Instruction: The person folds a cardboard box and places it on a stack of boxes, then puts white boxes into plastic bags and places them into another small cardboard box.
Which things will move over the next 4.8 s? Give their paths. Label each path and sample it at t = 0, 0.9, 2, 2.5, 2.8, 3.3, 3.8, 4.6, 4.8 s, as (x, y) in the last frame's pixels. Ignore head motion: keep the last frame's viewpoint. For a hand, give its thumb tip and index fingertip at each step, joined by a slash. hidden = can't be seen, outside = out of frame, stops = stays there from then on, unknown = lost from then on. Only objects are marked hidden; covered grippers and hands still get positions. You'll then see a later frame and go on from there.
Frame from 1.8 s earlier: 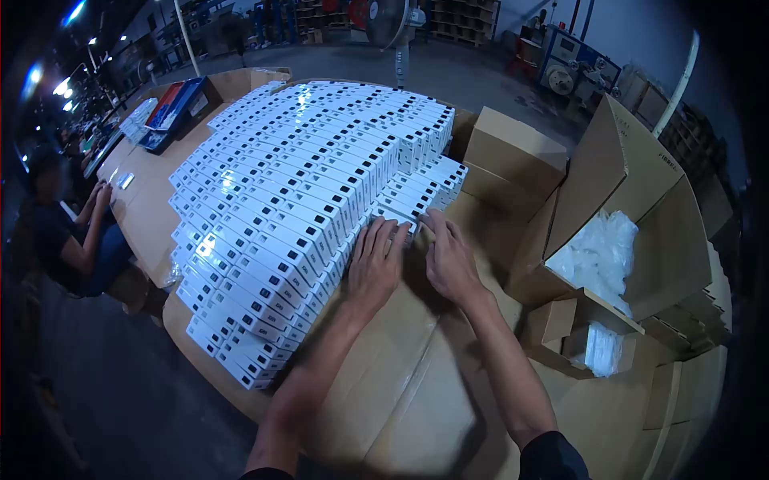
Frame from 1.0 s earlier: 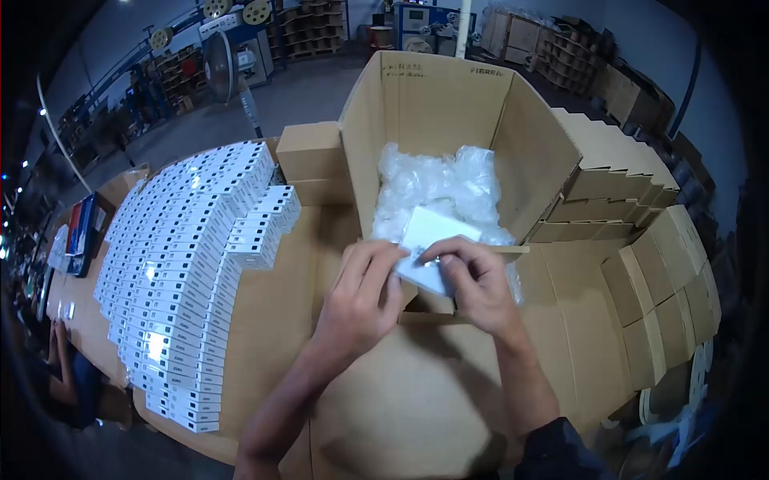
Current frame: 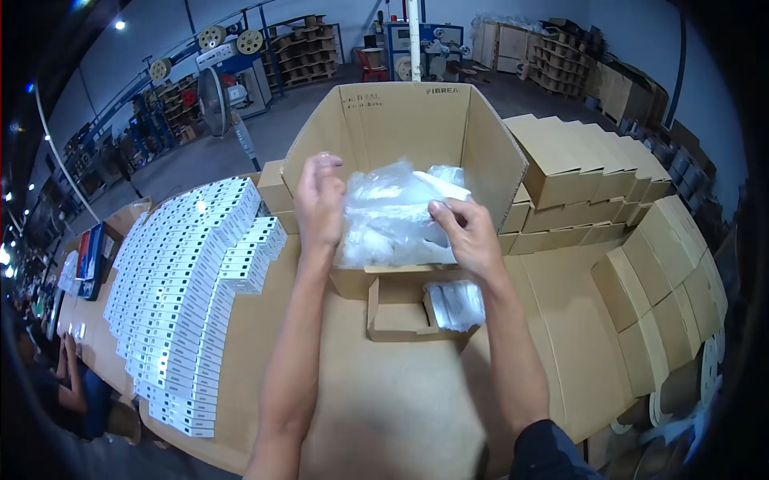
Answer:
small white box: (442, 192) (421, 406) (425, 412) (444, 397) (456, 389) (394, 402) (402, 407) (376, 392) (376, 398)
clear plastic bag: (390, 210) (375, 427) (382, 414) (381, 410) (389, 417) (375, 419) stops
left hand: (333, 164)/(343, 167) (327, 416)/(342, 421) (330, 400)/(320, 376) (390, 428)/(369, 400) (388, 432)/(370, 405) (381, 426)/(363, 403) (382, 425)/(365, 404) (342, 404)/(356, 385) (343, 404)/(358, 385)
right hand: (428, 205)/(429, 219) (408, 428)/(409, 423) (413, 433)/(420, 429) (435, 418)/(430, 410) (473, 400)/(513, 373) (414, 404)/(437, 391) (412, 397)/(425, 384) (400, 402)/(404, 391) (405, 401)/(409, 394)

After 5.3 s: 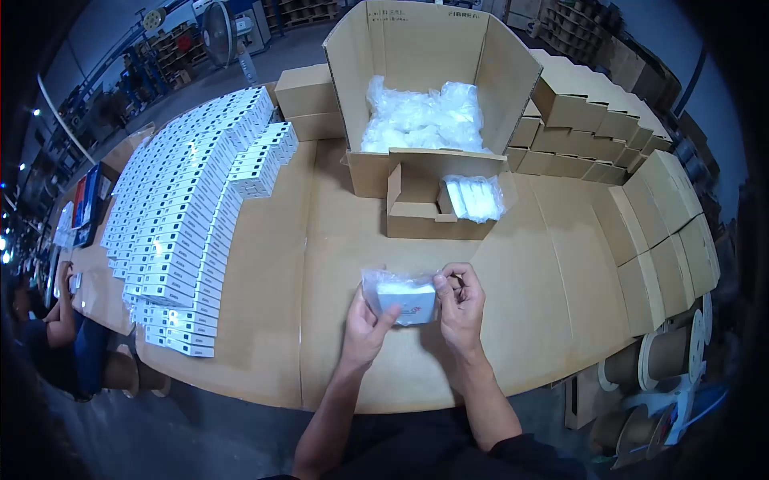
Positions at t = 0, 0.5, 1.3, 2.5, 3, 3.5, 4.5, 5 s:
small white box: (406, 301) (400, 299) (409, 301) (450, 194) stops
clear plastic bag: (398, 295) (398, 293) (405, 303) (448, 193) stops
small white box: hidden hidden hidden hidden hidden (239, 180) (345, 153) (477, 93)
left hand: (385, 299)/(381, 270) (373, 287)/(384, 284) (397, 311)/(396, 291) (391, 259)/(390, 211) (373, 261)/(369, 213) (253, 200)/(241, 174) (337, 199)/(338, 162) (420, 143)/(407, 138)
right hand: (438, 275)/(439, 276) (432, 302)/(428, 289) (431, 309)/(430, 289) (448, 209)/(453, 204) (446, 205)/(449, 197) (279, 179)/(265, 159) (351, 159)/(341, 156) (468, 107)/(463, 101)

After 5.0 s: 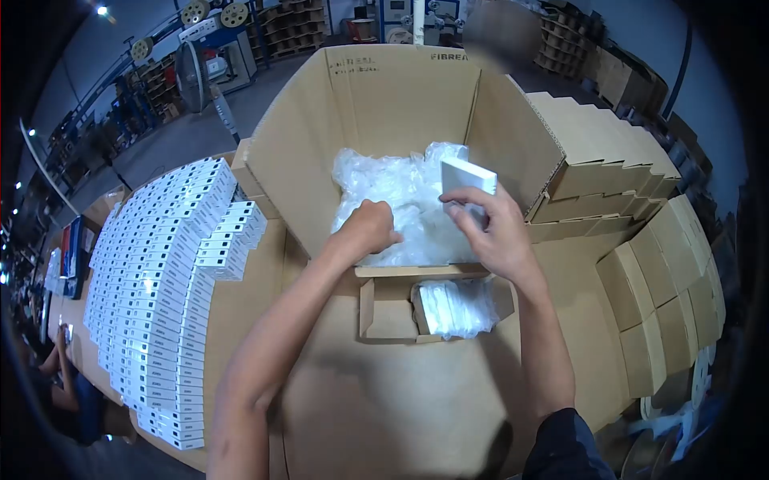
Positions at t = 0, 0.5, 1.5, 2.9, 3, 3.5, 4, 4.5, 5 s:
small white box: (469, 188) (447, 186) (451, 411) (408, 411) (407, 418) (419, 428) (372, 443) (359, 421) (374, 415)
clear plastic bag: (402, 228) (403, 205) (391, 427) (385, 437) (380, 439) (392, 429) (394, 433) (387, 430) (381, 429)
left hand: (399, 234)/(384, 227) (360, 175)/(377, 183) (271, 394)/(320, 375) (399, 441)/(382, 412) (396, 435)/(379, 408) (395, 442)/(380, 415) (398, 443)/(381, 418) (392, 446)/(381, 422) (384, 437)/(372, 409)
right hand: (457, 211)/(451, 200) (437, 219)/(440, 218) (425, 431)/(428, 424) (405, 452)/(417, 440) (405, 460)/(417, 448) (438, 434)/(422, 445) (396, 447)/(377, 451) (414, 430)/(357, 401) (419, 398)/(365, 386)

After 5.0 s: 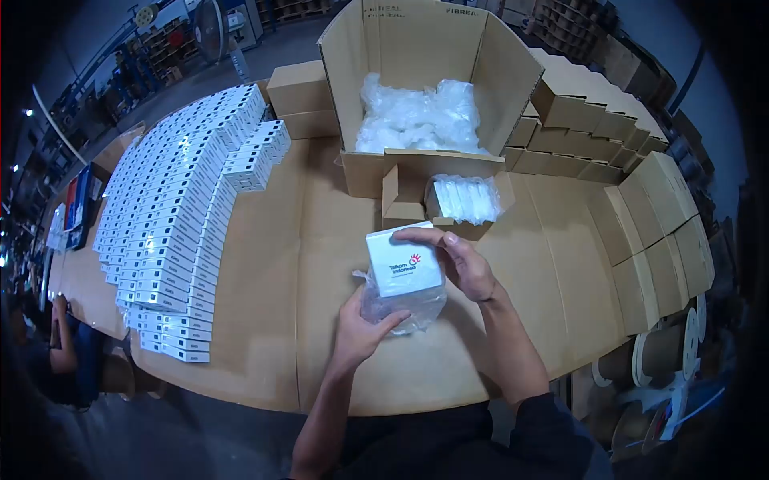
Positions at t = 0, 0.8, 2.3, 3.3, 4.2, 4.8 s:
small white box: (404, 260) (397, 300) (400, 300) (433, 189) (435, 196) (433, 199)
clear plastic bag: (402, 302) (393, 289) (398, 299) (431, 185) (435, 195) (433, 199)
left hand: (406, 310)/(393, 284) (356, 289)/(376, 284) (385, 299)/(378, 264) (383, 255)/(389, 210) (386, 264)/(386, 215) (247, 193)/(237, 168)
right hand: (446, 233)/(395, 236) (434, 276)/(431, 270) (412, 312)/(409, 291) (440, 212)/(445, 210) (436, 217)/(436, 213) (272, 180)/(256, 157)

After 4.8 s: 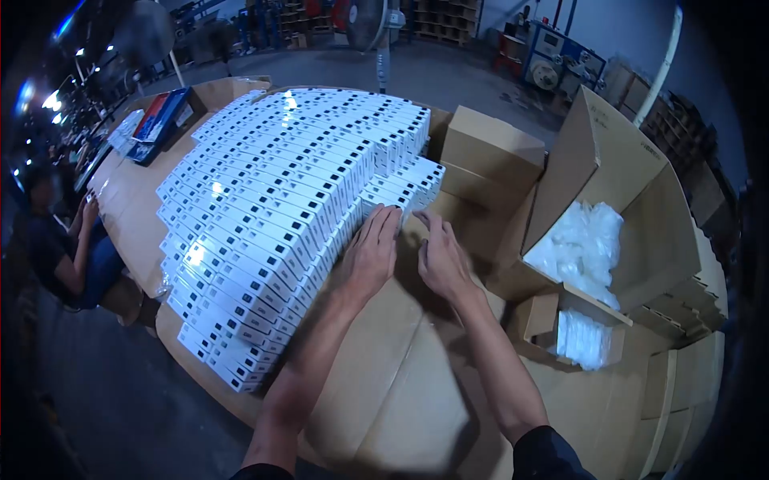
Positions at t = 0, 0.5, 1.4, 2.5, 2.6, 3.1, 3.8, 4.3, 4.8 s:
small white box: (384, 210) (384, 207) (612, 292) (645, 229) (642, 233) (676, 263) (565, 420) (558, 423) (556, 428)
clear plastic bag: hidden hidden hidden (610, 208) (615, 183) (636, 265) (526, 437) (517, 436) (518, 445)
left hand: (390, 243)/(394, 210) (377, 229)/(379, 207) (557, 303)/(583, 287) (603, 170)/(596, 167) (612, 160)/(606, 159) (630, 231)/(620, 222) (525, 411)/(519, 403) (514, 431)/(520, 423) (521, 438)/(516, 434)
right hand: (427, 244)/(423, 211) (422, 230)/(413, 198) (600, 307)/(587, 311) (629, 234)/(626, 234) (625, 234)/(625, 233) (655, 260)/(638, 276) (537, 442)/(534, 430) (527, 437)/(532, 431) (527, 444)/(532, 437)

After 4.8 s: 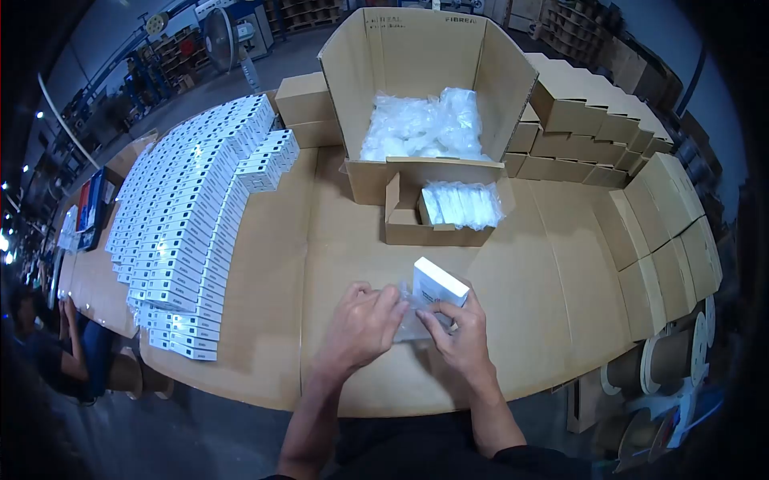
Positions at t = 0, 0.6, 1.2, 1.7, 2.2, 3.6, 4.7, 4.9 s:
small white box: (439, 287) (444, 296) (430, 235) (411, 264) (392, 286) (398, 302) (394, 300) (397, 286)
clear plastic bag: (407, 317) (397, 293) (402, 308) (401, 310) (392, 313) (395, 296) (390, 301) (392, 288)
left hand: (401, 307)/(393, 304) (398, 315)/(369, 276) (408, 326)/(386, 292) (407, 325)/(385, 290) (367, 300)/(378, 288) (374, 291)/(385, 290) (389, 308)/(393, 295) (389, 296)/(384, 262)
right hand: (421, 315)/(426, 307) (425, 320)/(433, 317) (447, 252)/(481, 230) (427, 258)/(447, 240) (405, 265)/(412, 252) (420, 289)/(427, 278) (418, 311)/(415, 295) (421, 299)/(420, 287)

